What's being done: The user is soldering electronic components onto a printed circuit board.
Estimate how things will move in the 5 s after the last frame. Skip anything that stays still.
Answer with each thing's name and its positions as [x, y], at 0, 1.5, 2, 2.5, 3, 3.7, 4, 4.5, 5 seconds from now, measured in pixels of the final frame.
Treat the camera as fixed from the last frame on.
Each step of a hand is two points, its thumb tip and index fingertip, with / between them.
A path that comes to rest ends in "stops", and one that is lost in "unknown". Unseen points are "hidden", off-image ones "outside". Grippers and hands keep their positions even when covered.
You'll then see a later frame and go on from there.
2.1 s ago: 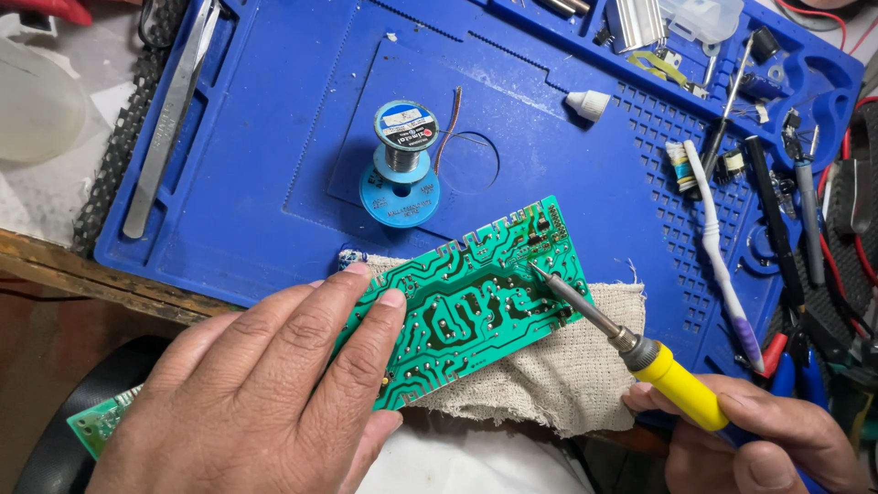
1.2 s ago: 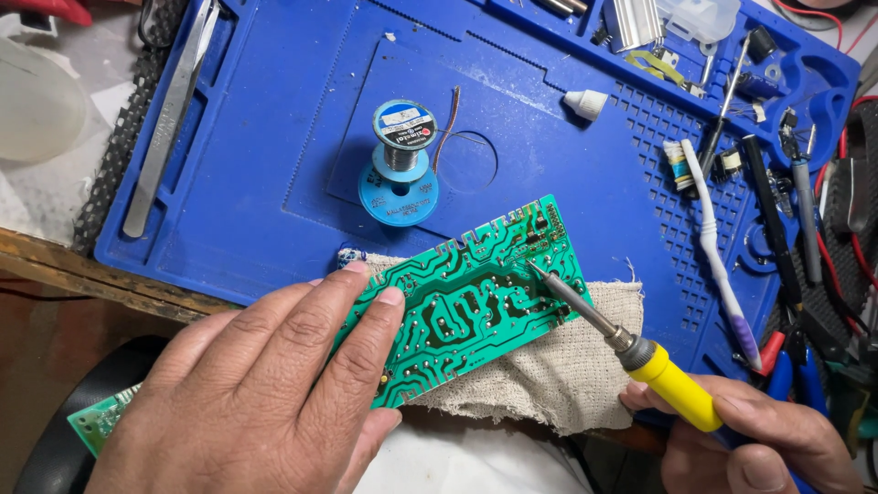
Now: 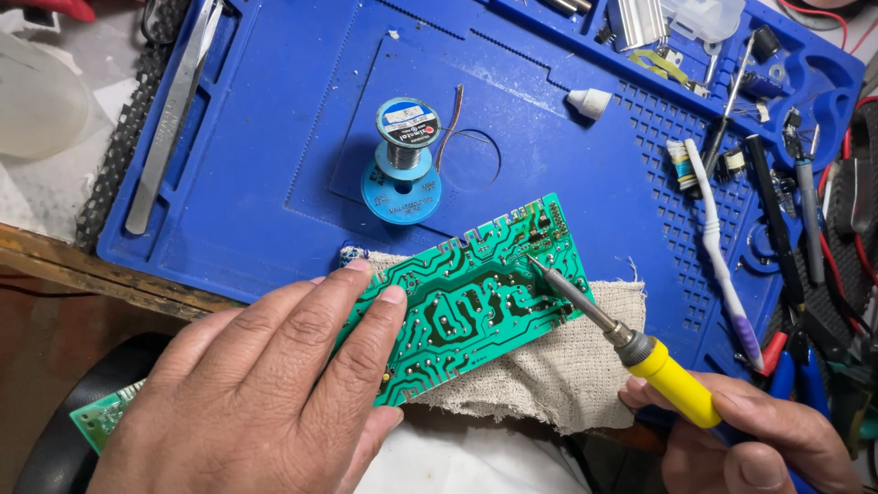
yellow-handled soldering iron: [657, 368] [662, 373] [664, 370] [662, 370] [662, 370] [660, 373] [663, 372] [680, 385] [695, 386]
right hand: [766, 462]/[729, 405] [773, 461]/[730, 406] [777, 461]/[731, 400] [774, 459]/[733, 401] [771, 461]/[736, 403] [776, 463]/[728, 410] [774, 465]/[736, 408] [797, 474]/[753, 427] [823, 472]/[772, 433]

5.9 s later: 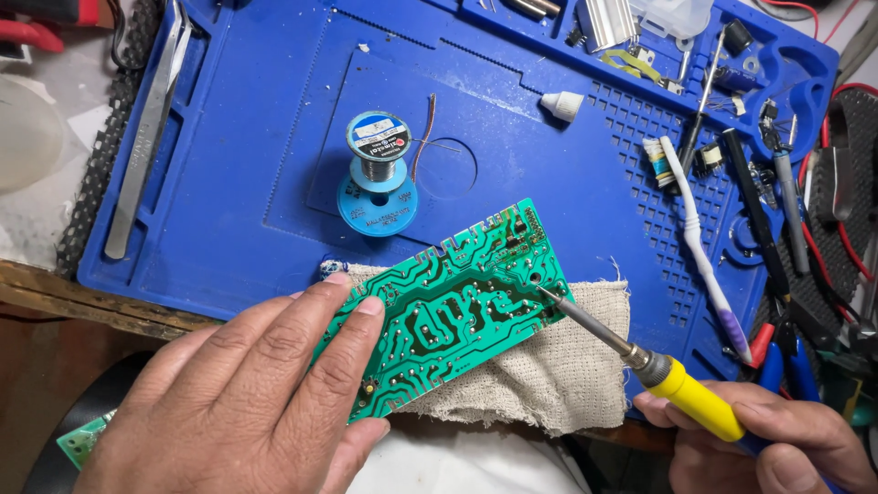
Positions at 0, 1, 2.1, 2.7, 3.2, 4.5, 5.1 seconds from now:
green printed circuit board: [423, 325] [424, 325] [425, 322] [421, 330] [403, 335] stops
yellow-handled soldering iron: [676, 386] [680, 389] [677, 384] [715, 378] [681, 382] [684, 366] [686, 368]
left hand: [384, 413]/[364, 300] [385, 408]/[365, 302] [380, 410]/[364, 301] [347, 397]/[370, 307] [336, 409]/[348, 311] [337, 411]/[346, 308] [336, 417]/[346, 309]
right hand: [785, 463]/[744, 421] [796, 463]/[755, 427] [794, 457]/[750, 418] [834, 450]/[785, 405] [780, 457]/[748, 407] [784, 430]/[745, 383] [790, 430]/[752, 383]

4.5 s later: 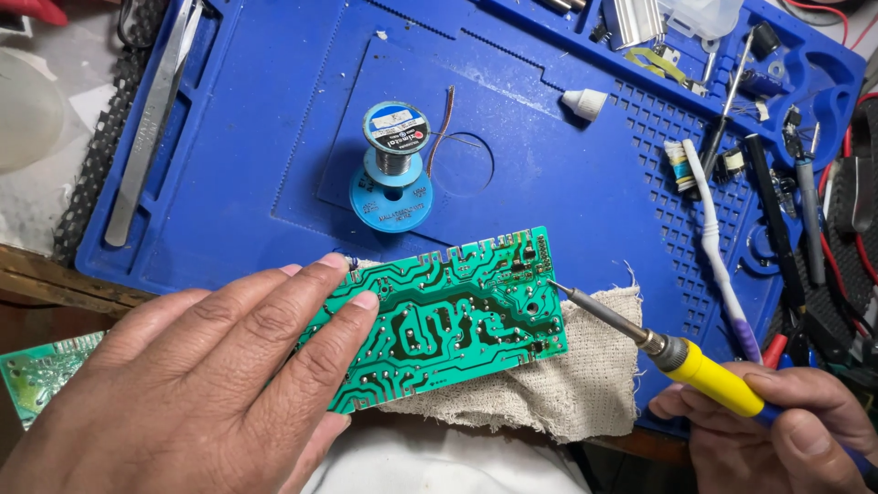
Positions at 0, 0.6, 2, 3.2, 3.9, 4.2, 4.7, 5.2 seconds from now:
yellow-handled soldering iron: [693, 368] [696, 370] [696, 368] [688, 379] [723, 396] [712, 398] stops
right hand: [795, 433]/[755, 386] [802, 433]/[763, 385] [806, 431]/[766, 388] [801, 439]/[755, 400] [842, 441]/[798, 413] [822, 448]/[785, 419] stops

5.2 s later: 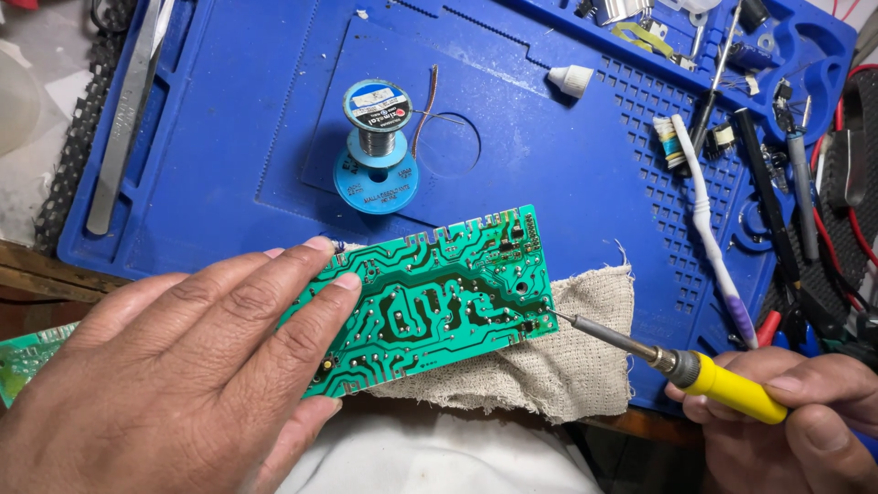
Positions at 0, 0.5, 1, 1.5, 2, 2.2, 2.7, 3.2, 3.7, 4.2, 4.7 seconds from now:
yellow-handled soldering iron: [709, 380] [710, 380] [706, 374] [722, 372] [705, 373] [718, 382] [700, 384] [703, 384] [705, 387] [709, 393] [692, 391]
right hand: [816, 421]/[779, 393] [820, 425]/[785, 398] [813, 417]/[778, 388] [836, 414]/[795, 387] [813, 414]/[777, 388] [830, 421]/[788, 395] [806, 427]/[770, 399] [811, 427]/[775, 400] [813, 427]/[778, 400] [817, 426]/[779, 401] [807, 439]/[767, 406]

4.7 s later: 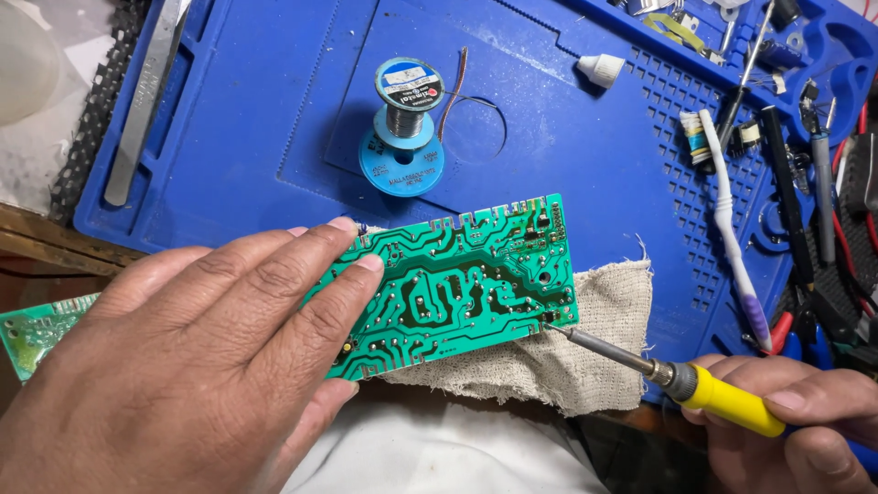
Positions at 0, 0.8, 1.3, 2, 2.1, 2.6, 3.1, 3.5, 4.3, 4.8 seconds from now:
right hand: [824, 445]/[784, 410] [817, 440]/[781, 407] [814, 447]/[774, 412] [811, 446]/[778, 411] [814, 444]/[782, 409] [819, 448]/[786, 414] [825, 456]/[788, 418] [818, 466]/[789, 423] [822, 471]/[786, 426] [814, 468]/[782, 422]

